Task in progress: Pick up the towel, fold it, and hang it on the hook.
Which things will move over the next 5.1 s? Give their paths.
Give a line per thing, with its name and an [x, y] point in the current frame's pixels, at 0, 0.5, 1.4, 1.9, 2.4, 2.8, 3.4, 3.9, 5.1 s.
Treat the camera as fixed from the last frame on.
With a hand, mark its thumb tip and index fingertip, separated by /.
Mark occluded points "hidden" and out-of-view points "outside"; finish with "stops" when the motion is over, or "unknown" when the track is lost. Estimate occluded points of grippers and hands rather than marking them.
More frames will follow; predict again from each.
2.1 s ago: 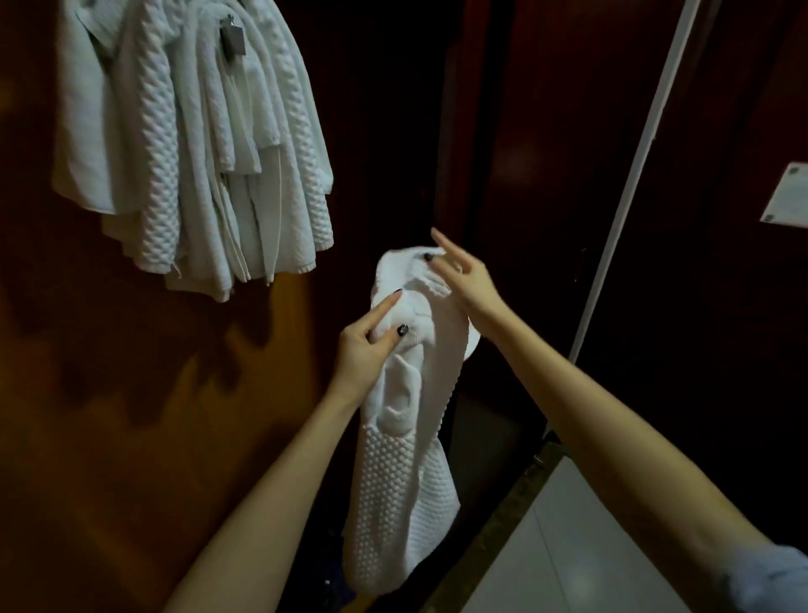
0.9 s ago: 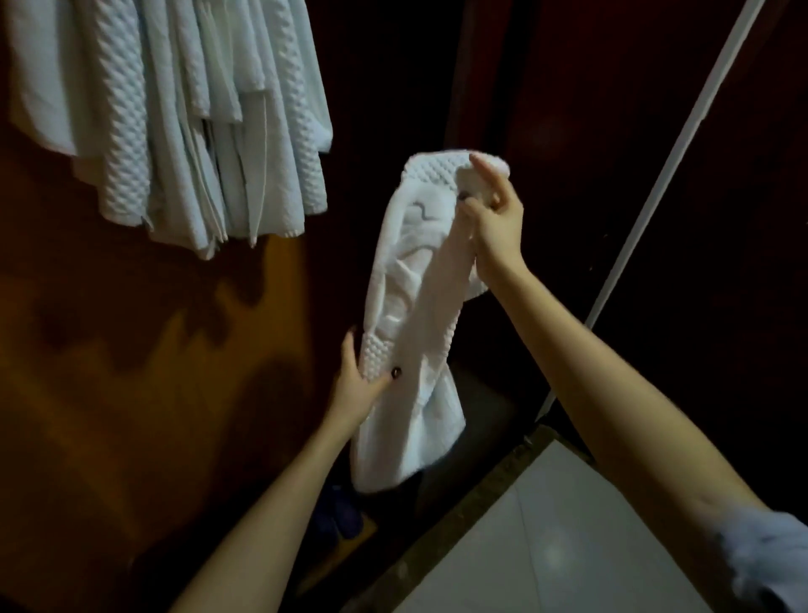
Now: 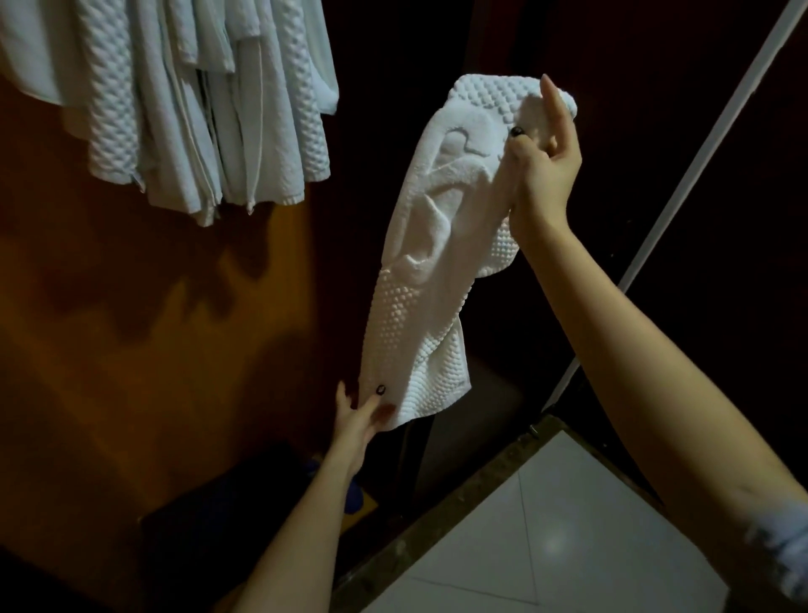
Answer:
white textured towel: [436, 246] [454, 277] [417, 288] [414, 281] [403, 310] [412, 310] [400, 324] [379, 292] [440, 276]
left hand: [384, 390]/[342, 383] [426, 372]/[420, 357] [330, 437]/[330, 429] [283, 381]/[281, 379] [243, 381]/[247, 376] [217, 370]/[219, 359] [203, 337]/[198, 332] [202, 308]/[171, 278] [319, 385]/[340, 341]
right hand: [513, 159]/[535, 97] [507, 177]/[515, 119] [492, 194]/[501, 140] [519, 196]/[540, 147] [514, 241]/[532, 201] [528, 263]/[551, 242] [515, 272]/[534, 245] [455, 208]/[465, 165] [532, 278]/[521, 229]

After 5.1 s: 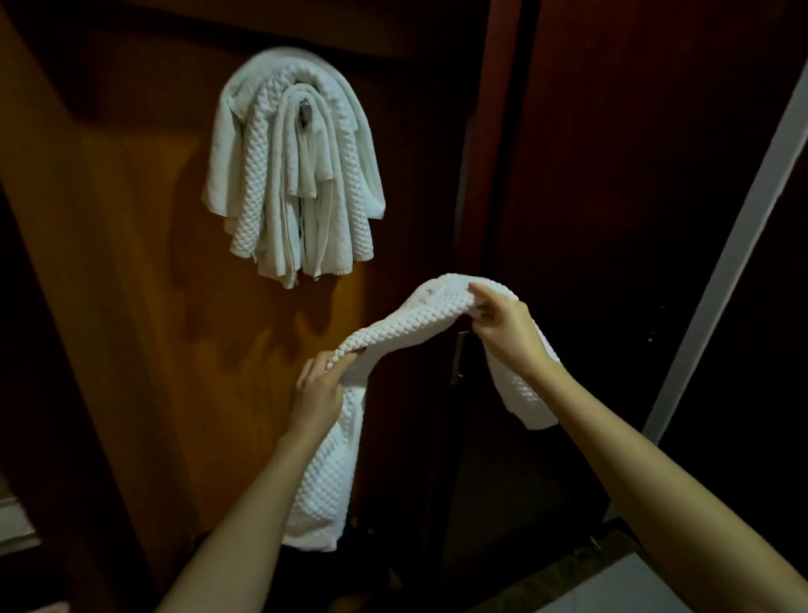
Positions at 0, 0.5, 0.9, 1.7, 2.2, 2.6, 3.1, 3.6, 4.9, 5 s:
white textured towel: [417, 316] [362, 245] [340, 184] [299, 22] [288, 2] [288, 42] [294, 45] [296, 49] [319, 49] [310, 46]
left hand: [330, 386]/[349, 358] [275, 254]/[311, 228] [269, 167]/[308, 141] [198, 28]/[195, 27] [201, 5]/outside [220, 79]/[223, 71] [220, 72]/[245, 69] [225, 81]/[248, 66] [290, 50]/[304, 42] [274, 51]/[291, 37]
right hand: [479, 320]/[473, 287] [438, 272]/[443, 276] [383, 263]/[372, 234] [395, 88]/[386, 56] [371, 37]/[356, 14] [370, 94]/[349, 74] [376, 96]/[345, 73] [362, 109]/[340, 85] [358, 64]/[349, 47] [343, 63]/[337, 35]

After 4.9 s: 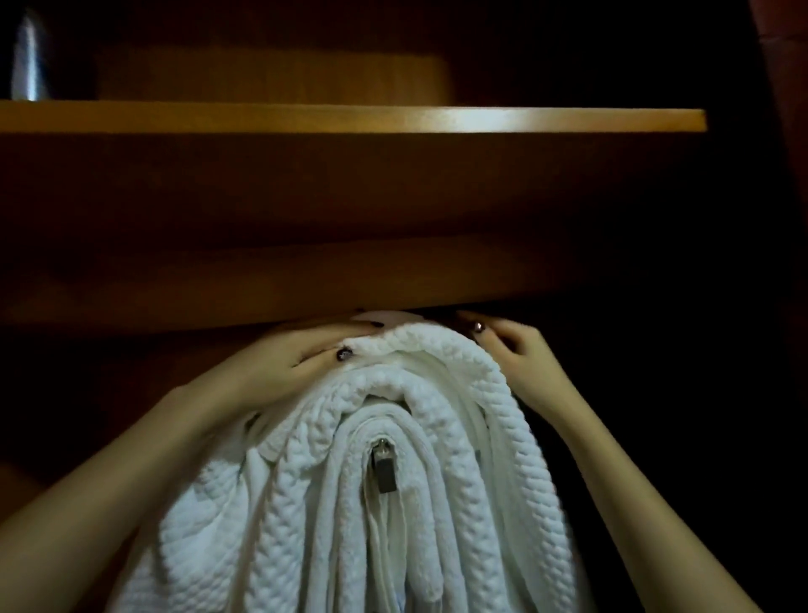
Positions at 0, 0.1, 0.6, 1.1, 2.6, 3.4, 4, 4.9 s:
white textured towel: [410, 335] [393, 338] [375, 332] [372, 334] [372, 361] outside stops
left hand: [359, 348]/[383, 328] [330, 356]/[360, 324] [309, 364]/[342, 338] [298, 392]/[314, 355] outside/[189, 599] unknown
right hand: [476, 325]/[457, 305] [456, 342]/[440, 303] [448, 352]/[421, 326] [430, 374]/[420, 339] outside/[559, 572] unknown

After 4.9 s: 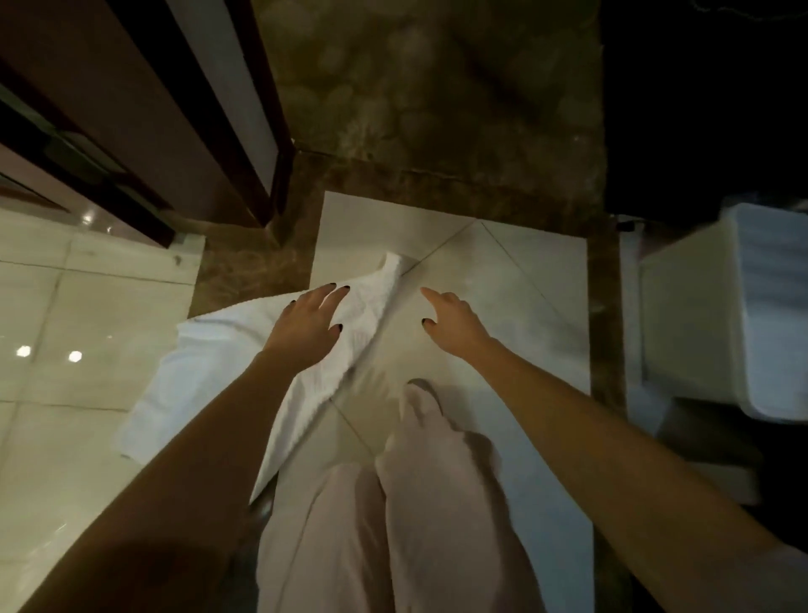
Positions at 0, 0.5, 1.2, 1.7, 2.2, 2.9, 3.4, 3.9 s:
white textured towel: [227, 360] [227, 360] [259, 346] [340, 375] hidden hidden hidden hidden
left hand: [340, 322]/[342, 283] [380, 288]/[375, 266] [400, 288]/[395, 267] [426, 249]/[426, 216] unknown
right hand: [426, 317]/[427, 285] [398, 272]/[401, 246] [409, 268]/[413, 263] [495, 226]/[504, 220] unknown

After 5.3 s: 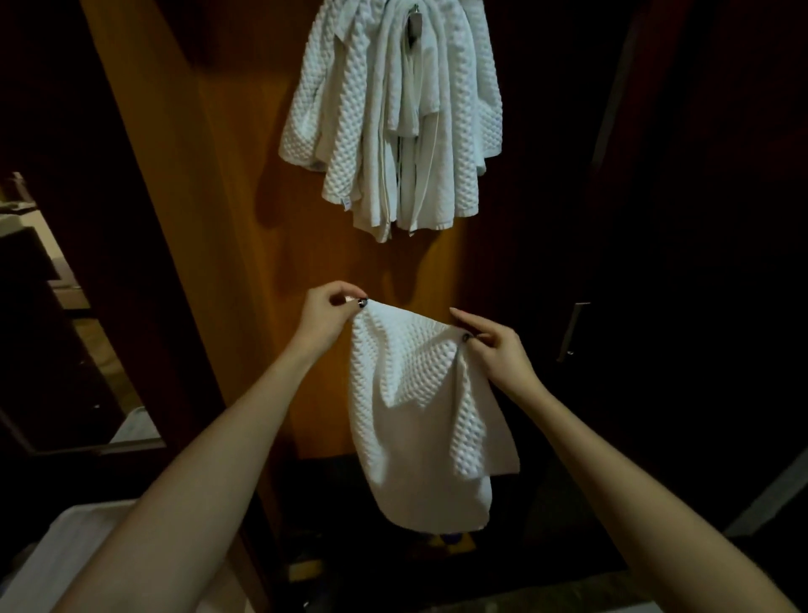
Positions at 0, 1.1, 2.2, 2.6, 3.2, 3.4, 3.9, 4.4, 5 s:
white textured towel: [423, 423] [426, 425] [495, 463] [479, 440] [466, 446] [468, 454] [432, 414] [449, 413] [475, 431]
left hand: [360, 303]/[365, 297] [408, 359]/[406, 339] [484, 392]/[480, 378] [465, 370]/[460, 370] [433, 340]/[433, 336] [430, 321]/[429, 318] [427, 262]/[425, 262] [364, 273]/[361, 277] [397, 302]/[395, 300]
right hand: [470, 341]/[448, 310] [473, 321]/[468, 329] [529, 306]/[524, 314] [542, 303]/[538, 314] [549, 317]/[550, 326] [552, 326]/[554, 330] [555, 346]/[563, 357] [527, 279]/[541, 297] [562, 267]/[571, 272]

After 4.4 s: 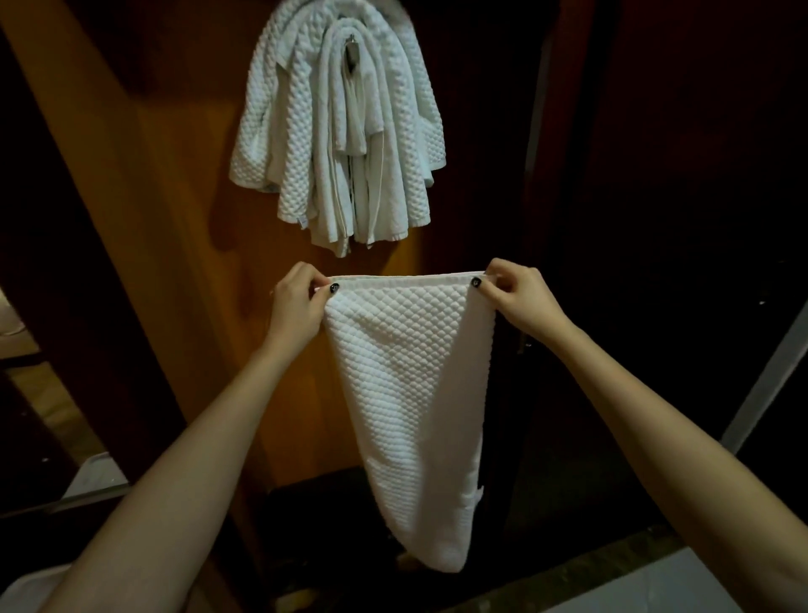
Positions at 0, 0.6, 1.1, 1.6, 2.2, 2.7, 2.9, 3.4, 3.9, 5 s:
white textured towel: [419, 411] [445, 424] [406, 440] [373, 454] [376, 463] [376, 438] [372, 428] [387, 432] [409, 407] [399, 356]
left hand: [325, 286]/[323, 291] [360, 311]/[358, 309] [345, 332]/[340, 325] [357, 334]/[354, 331] [366, 317]/[356, 312] [374, 316]/[356, 294] [358, 313]/[340, 297] [353, 330]/[351, 295] [380, 318]/[394, 295] [335, 222]/[320, 184]
right hand: [478, 278]/[491, 293] [507, 265]/[515, 268] [461, 336]/[450, 339] [404, 350]/[397, 348] [373, 317]/[378, 316] [379, 304]/[390, 305] [408, 315]/[414, 310] [392, 280]/[403, 279] [416, 232]/[435, 172] [413, 266]/[395, 253]

